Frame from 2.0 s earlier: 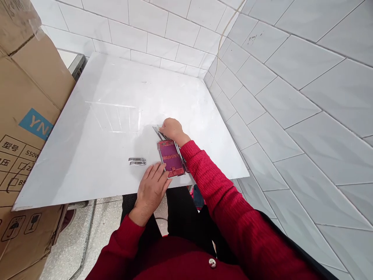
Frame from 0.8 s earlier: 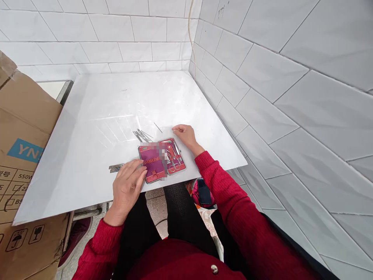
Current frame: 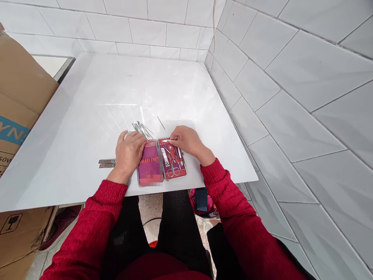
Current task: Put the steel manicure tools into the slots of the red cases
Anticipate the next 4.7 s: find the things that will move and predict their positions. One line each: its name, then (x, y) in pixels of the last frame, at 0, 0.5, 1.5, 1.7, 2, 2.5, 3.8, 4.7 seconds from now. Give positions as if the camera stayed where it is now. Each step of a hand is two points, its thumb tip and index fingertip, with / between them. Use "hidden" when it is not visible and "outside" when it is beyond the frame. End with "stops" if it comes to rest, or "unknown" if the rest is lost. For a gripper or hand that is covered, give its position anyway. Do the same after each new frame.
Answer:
steel cuticle nippers: (171, 154) (171, 154) (171, 151) (171, 147) (181, 132) (183, 139) (177, 141) (177, 141)
slim steel tweezers: (179, 153) (179, 153) (179, 153) (179, 153) (179, 153) (179, 153) (189, 142) hidden
right hand: (172, 141)/(174, 144) (179, 135)/(180, 137) (179, 138)/(180, 143) (180, 136)/(179, 139) (191, 124)/(188, 126) (184, 128)/(186, 133) (186, 128)/(187, 132) (177, 152)/(176, 155)

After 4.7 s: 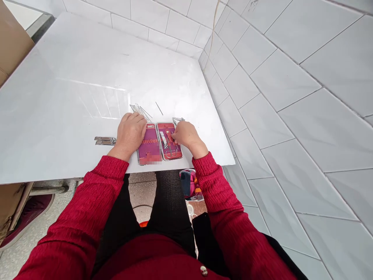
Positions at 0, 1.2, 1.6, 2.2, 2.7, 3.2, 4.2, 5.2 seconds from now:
small steel nail clipper: (164, 139) (164, 139) (163, 138) (188, 129) stops
small steel scissors: (171, 149) (171, 149) (171, 149) (171, 149) (170, 149) (170, 148) (192, 132) (191, 134)
left hand: (146, 123)/(148, 129) (146, 123)/(148, 129) (146, 124)/(147, 130) (146, 123)/(147, 129) (146, 123)/(148, 129) (145, 123)/(148, 129) (146, 122)/(148, 127) (147, 167)/(149, 159)
right hand: (174, 137)/(172, 139) (174, 126)/(174, 132) (165, 145)/(171, 150) (192, 134)/(193, 137) (175, 150)/(175, 152) (178, 154)/(177, 156) (197, 132)/(196, 132) (196, 130)/(195, 131)

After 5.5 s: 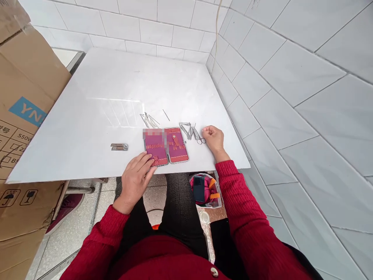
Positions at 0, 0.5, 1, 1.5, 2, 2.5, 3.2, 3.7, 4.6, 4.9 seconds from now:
steel cuticle nippers: (185, 129) (185, 129) (185, 129) (185, 129) (185, 129) (185, 129) (185, 129) (181, 120) (186, 119) (186, 119)
small steel scissors: (199, 137) (199, 137) (199, 137) (199, 137) (199, 137) (199, 137) hidden hidden (197, 127) (196, 124)
left hand: (155, 167)/(156, 161) (156, 166)/(155, 161) (157, 165)/(156, 159) (149, 169)/(154, 165) (146, 170)/(153, 168) (146, 171)/(153, 167) (146, 168)/(152, 165) stops
right hand: (204, 132)/(203, 133) (204, 132)/(203, 134) (204, 132)/(203, 133) (203, 129)/(201, 131) (147, 136)/(148, 130) (146, 132)/(146, 125) (181, 133)/(177, 128) (189, 130)/(181, 126) (194, 128)/(194, 126) (192, 125)/(193, 124)

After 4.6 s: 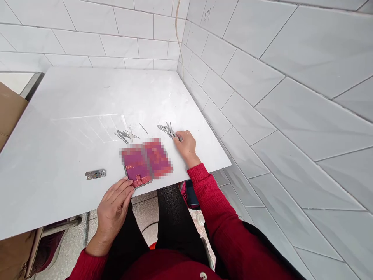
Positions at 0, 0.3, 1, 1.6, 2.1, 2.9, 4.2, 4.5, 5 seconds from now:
right hand: (174, 138)/(174, 136) (172, 136)/(172, 134) (181, 142)/(178, 140) (134, 172)/(129, 173) (122, 168)/(119, 171) (128, 142)/(127, 146) (139, 135)/(140, 140) (135, 139)/(136, 139) (137, 142)/(130, 139)

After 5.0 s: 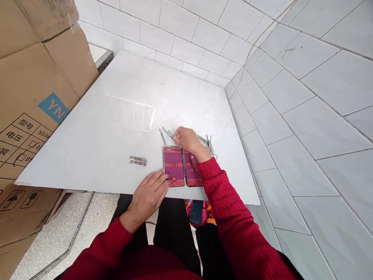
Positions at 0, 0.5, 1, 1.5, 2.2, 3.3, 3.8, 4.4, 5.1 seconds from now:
slender steel cuticle pusher: (175, 138) (169, 147) (168, 155) (166, 156) stops
right hand: (179, 142)/(174, 137) (169, 152)/(163, 136) (170, 154)/(168, 141) (168, 156)/(163, 145) (172, 153)/(164, 147) (184, 155)/(178, 154) (183, 154)/(177, 153) (182, 138)/(179, 140) (179, 138)/(177, 139)

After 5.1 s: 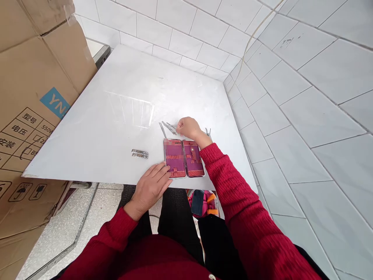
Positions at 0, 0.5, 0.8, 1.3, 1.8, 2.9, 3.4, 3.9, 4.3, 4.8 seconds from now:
flat steel nail file: (173, 127) (175, 142) (165, 150) (176, 166) (174, 151) (170, 146) (170, 148) (169, 150) stops
left hand: (170, 179)/(173, 174) (168, 173)/(171, 169) (168, 159)/(169, 156) (180, 166)/(178, 167) (168, 177)/(171, 175) stops
right hand: (179, 131)/(177, 133) (170, 145)/(171, 138) (169, 160)/(169, 151) (177, 159)/(171, 157) (170, 142)/(175, 146) (170, 137)/(172, 143) (169, 142)/(172, 147) (168, 144)/(172, 149) (173, 144)/(173, 148) (175, 141)/(167, 141)

